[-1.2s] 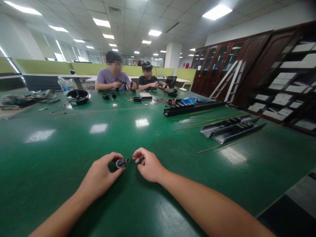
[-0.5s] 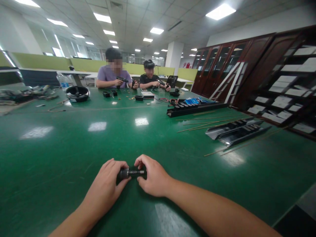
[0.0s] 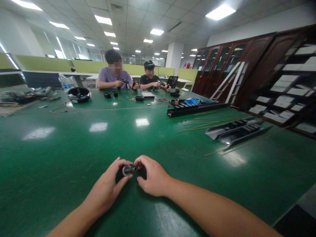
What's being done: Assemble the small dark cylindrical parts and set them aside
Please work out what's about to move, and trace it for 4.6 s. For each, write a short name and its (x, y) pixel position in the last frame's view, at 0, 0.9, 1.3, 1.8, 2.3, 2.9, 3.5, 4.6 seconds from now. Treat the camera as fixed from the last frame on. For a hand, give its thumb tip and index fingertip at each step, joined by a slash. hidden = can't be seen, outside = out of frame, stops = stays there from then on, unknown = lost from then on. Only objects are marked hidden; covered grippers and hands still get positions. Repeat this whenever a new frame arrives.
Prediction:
small dark cylindrical part with silver collar and shaft: (128, 170) (130, 177) (127, 169) (130, 170) (132, 170) (132, 173) stops
right hand: (140, 179)/(135, 167) (132, 182)/(129, 170) (139, 176)/(132, 162) (138, 174)/(132, 161) (138, 175)/(134, 167) (136, 177)/(133, 173) stops

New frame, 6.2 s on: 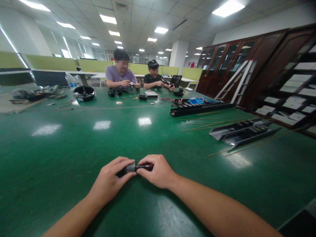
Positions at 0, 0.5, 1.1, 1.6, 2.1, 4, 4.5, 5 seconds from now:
right hand: (139, 171)/(137, 168) (138, 170)/(138, 167) (139, 169)/(139, 167) (141, 168)/(140, 166) (142, 166)/(142, 165) (150, 154)/(152, 167) (148, 156)/(149, 170) (139, 171)/(143, 176)

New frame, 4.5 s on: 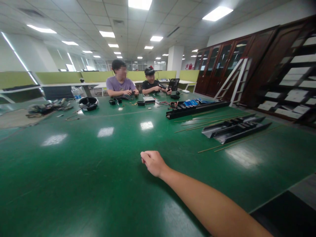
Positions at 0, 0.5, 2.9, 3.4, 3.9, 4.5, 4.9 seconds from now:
small dark cylindrical part with silver collar and shaft: hidden hidden hidden hidden (82, 166) (129, 167) (131, 166)
right hand: (142, 153)/(143, 164) (135, 165)/(138, 170) (131, 176)/(135, 175) (132, 178)/(134, 176) (132, 178)/(134, 174) (140, 169)/(136, 153) (139, 170)/(134, 162)

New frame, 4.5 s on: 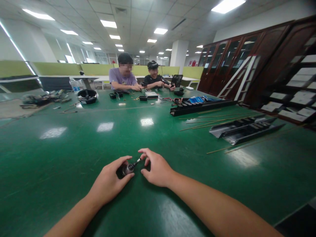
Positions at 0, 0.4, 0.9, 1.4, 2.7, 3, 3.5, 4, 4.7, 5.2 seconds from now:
left hand: (131, 174)/(132, 160) (132, 173)/(134, 167) (133, 173)/(136, 165) (133, 173)/(136, 165) (131, 171)/(134, 165) (135, 180)/(138, 163) (131, 169)/(136, 161) (133, 178)/(137, 164) (132, 172)/(132, 164) (131, 170)/(132, 162)
right hand: (143, 172)/(138, 153) (142, 172)/(137, 163) (141, 171)/(138, 166) (140, 170)/(136, 167) (133, 177)/(136, 173) (132, 174)/(141, 171) (133, 172)/(141, 174) (133, 173)/(143, 175) (131, 180)/(135, 173) (135, 172)/(136, 158)

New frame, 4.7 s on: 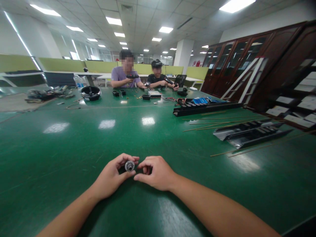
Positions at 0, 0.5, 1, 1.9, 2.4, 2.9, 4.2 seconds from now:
right hand: (134, 179)/(138, 173) (138, 172)/(139, 157) (141, 172)/(139, 164) (139, 171)/(138, 167) (139, 170)/(138, 167) (139, 169)/(138, 167) (140, 167)/(139, 166)

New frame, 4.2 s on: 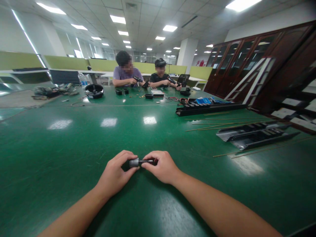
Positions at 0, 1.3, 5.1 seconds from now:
right hand: (143, 165)/(142, 163) (145, 162)/(144, 160) (145, 171)/(140, 165)

